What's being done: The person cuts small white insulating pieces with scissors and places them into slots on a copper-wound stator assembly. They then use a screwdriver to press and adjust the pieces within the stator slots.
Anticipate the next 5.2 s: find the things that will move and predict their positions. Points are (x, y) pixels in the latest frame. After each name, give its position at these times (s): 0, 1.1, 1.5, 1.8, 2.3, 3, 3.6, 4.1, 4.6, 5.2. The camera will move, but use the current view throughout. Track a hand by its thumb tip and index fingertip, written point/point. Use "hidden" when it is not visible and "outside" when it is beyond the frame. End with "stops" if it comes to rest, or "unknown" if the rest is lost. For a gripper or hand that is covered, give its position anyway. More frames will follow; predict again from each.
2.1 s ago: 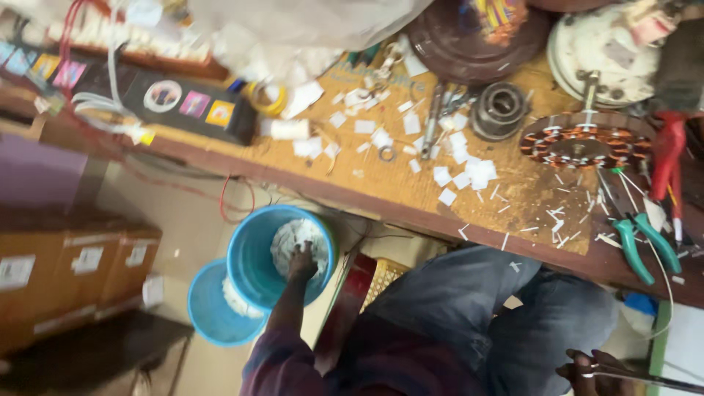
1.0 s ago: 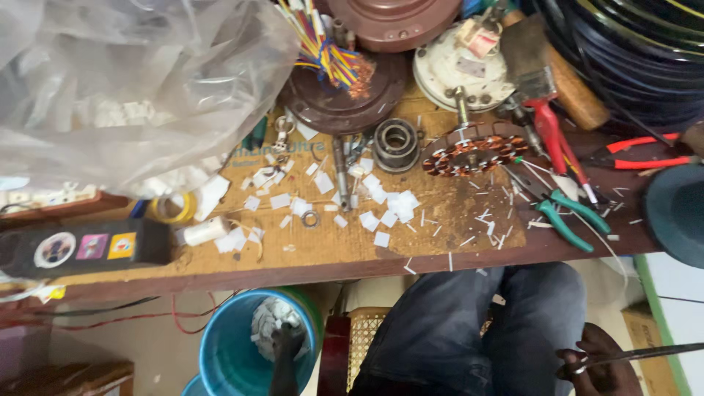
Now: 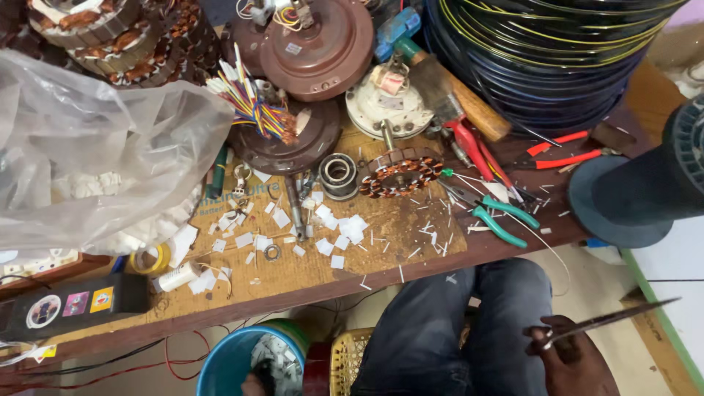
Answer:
long steel scissors: (605, 320) (450, 241) (463, 250) (490, 255) (434, 303) (430, 308) (434, 304) (434, 306) (501, 280) (550, 297)
small white insulating piece: hidden (390, 301) (408, 302) (429, 293) (416, 276) (410, 277) (415, 274) (415, 276) (414, 272) (456, 271)
left hand: (273, 360)/(267, 357) (384, 302)/(384, 302) (407, 302)/(405, 298) (423, 292)/(427, 282) (411, 273)/(411, 274) (406, 272)/(404, 275) (412, 268)/(410, 272) (411, 269)/(408, 272) (406, 267)/(409, 269) (450, 271)/(442, 285)
right hand: (537, 335)/(546, 323) (404, 300)/(405, 281) (414, 306)/(419, 291) (424, 290)/(438, 278) (448, 378)/(421, 335) (451, 378)/(420, 337) (456, 375)/(424, 330) (453, 367)/(426, 330) (456, 332)/(462, 317) (461, 279)/(483, 268)

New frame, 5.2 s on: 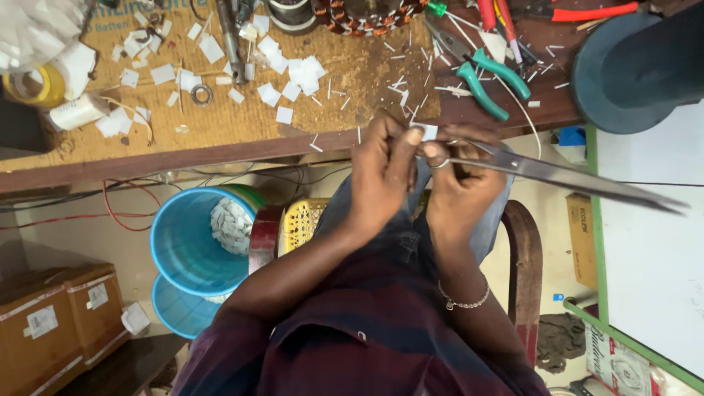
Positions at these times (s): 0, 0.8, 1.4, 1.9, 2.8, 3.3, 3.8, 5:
long steel scissors: (533, 169) (595, 115) (416, 166) (413, 166) (406, 166) (408, 168) (435, 162) (603, 166)
small white insulating piece: (425, 132) (456, 143) (405, 115) (402, 116) (391, 117) (397, 135) (390, 118) (460, 160)
left hand: (416, 131)/(405, 148) (448, 154)/(463, 119) (401, 104)/(403, 100) (397, 108)/(396, 107) (389, 104)/(387, 110) (396, 120)/(394, 126) (385, 105)/(388, 104) (448, 155)/(455, 149)
right hand: (429, 142)/(460, 130) (467, 151)/(482, 132) (405, 251)/(385, 197) (410, 246)/(387, 195) (403, 238)/(386, 193) (398, 248)/(383, 197) (403, 222)/(402, 196) (472, 170)/(495, 149)

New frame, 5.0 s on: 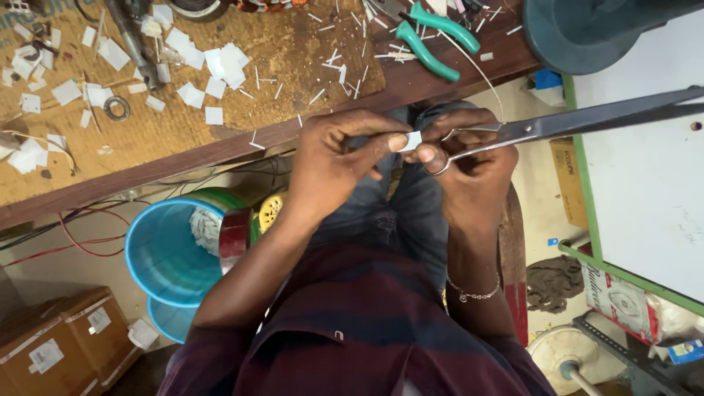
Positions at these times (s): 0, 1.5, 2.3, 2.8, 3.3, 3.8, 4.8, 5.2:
long steel scissors: (550, 125) (447, 173) outside stops
small white insulating piece: (410, 141) (314, 114) (318, 117) (320, 111) (329, 108) (343, 113) (355, 138) (350, 146)
left hand: (398, 137)/(404, 129) (309, 111)/(308, 104) (307, 124)/(309, 120) (314, 115)/(316, 109) (314, 111)/(316, 106) (343, 116)/(340, 102) (349, 141)/(349, 139) (334, 148)/(332, 141)
right hand: (421, 150)/(444, 123) (426, 205)/(420, 172) (361, 115)/(350, 83) (334, 119)/(329, 108) (332, 108)/(339, 91) (358, 110)/(361, 102) (356, 143)/(370, 133) (364, 143)/(366, 130)

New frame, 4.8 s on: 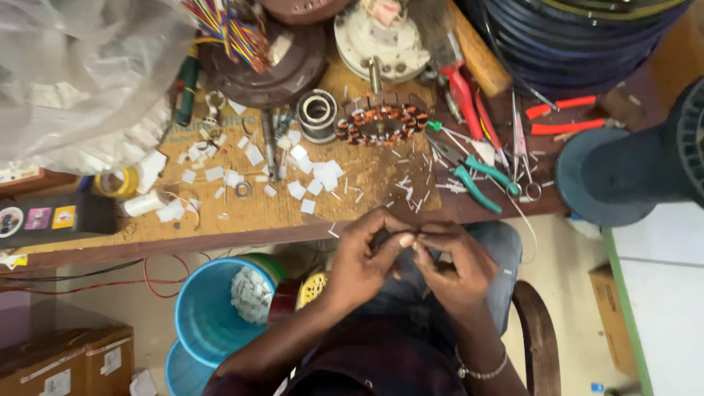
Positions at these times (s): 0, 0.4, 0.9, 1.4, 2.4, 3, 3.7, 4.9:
small white insulating piece: (415, 236) (411, 242) (412, 237) (407, 243) (407, 243) (422, 268) (426, 106) (396, 101)
left hand: (410, 237)/(409, 236) (400, 242)/(400, 237) (403, 236)/(401, 233) (402, 244)/(402, 240) (396, 247)/(397, 235) (419, 273)/(419, 263) (393, 130)/(386, 74) (382, 106)/(384, 66)
right hand: (415, 241)/(428, 236) (420, 241)/(424, 232) (414, 239)/(422, 231) (417, 245)/(420, 241) (405, 245)/(415, 238) (427, 262)/(426, 265) (437, 103)/(442, 95) (410, 99)/(410, 95)

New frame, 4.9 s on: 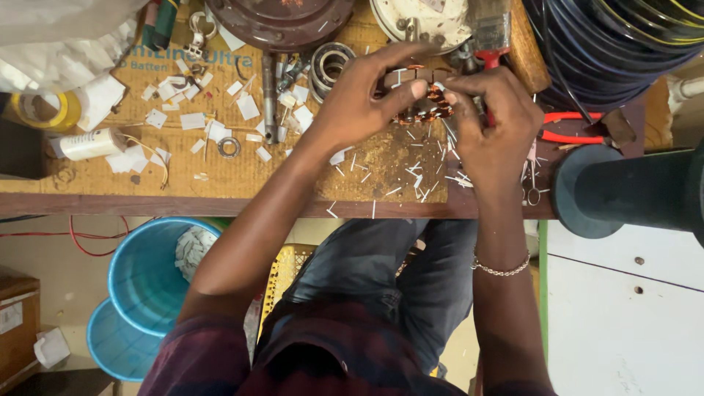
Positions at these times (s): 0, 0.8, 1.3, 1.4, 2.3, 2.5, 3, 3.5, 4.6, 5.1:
small white insulating piece: (440, 88) (447, 96) (449, 92) (447, 91) (451, 102) (456, 104) (454, 101) (452, 102) (429, 103) (416, 119)
copper-wound stator with shaft: (411, 95) (432, 90) (430, 87) (430, 87) (434, 95) (434, 96) (439, 95) (437, 97) (417, 102) (408, 108)
left hand: (428, 91)/(440, 46) (439, 104)/(442, 74) (440, 104)/(439, 73) (436, 102)/(437, 72) (432, 108)/(433, 78) (435, 110)/(434, 81) (436, 106)/(440, 78) (434, 107)/(443, 82) (419, 111)/(428, 81) (415, 130)/(407, 84)
right hand: (455, 89)/(459, 86) (474, 111)/(459, 97) (469, 105)/(458, 93) (468, 109)/(456, 95) (463, 112)/(465, 103) (466, 111)/(473, 99) (458, 111)/(466, 104) (464, 117)/(462, 103) (435, 111)/(443, 97) (418, 131)/(430, 89)

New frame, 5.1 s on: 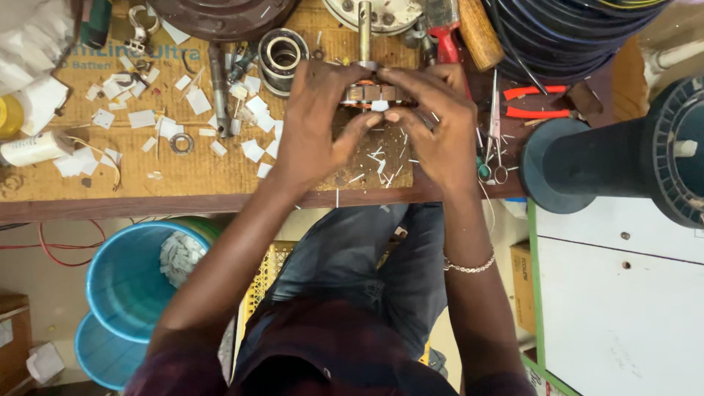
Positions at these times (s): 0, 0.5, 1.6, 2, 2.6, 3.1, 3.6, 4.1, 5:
small white insulating piece: (380, 106) (387, 116) (391, 131) (387, 112) hidden hidden hidden hidden hidden
copper-wound stator with shaft: (372, 95) (379, 106) (381, 128) (380, 113) (384, 92) (375, 86) (389, 82) (379, 83) (390, 80)
left hand: (379, 117)/(365, 69) (387, 119)/(371, 89) (390, 138)/(374, 108) (382, 124)/(367, 92) (386, 105)/(382, 59) (383, 100)/(374, 51) (396, 97)/(404, 49) (396, 102)/(407, 49) (397, 93)/(399, 64)
right hand: (385, 117)/(390, 72) (392, 124)/(394, 81) (397, 137)/(398, 103) (388, 129)/(415, 87) (404, 99)/(425, 62) (393, 111)/(408, 75) (414, 111)/(416, 82) (409, 106)/(412, 89) (400, 96)/(420, 85)

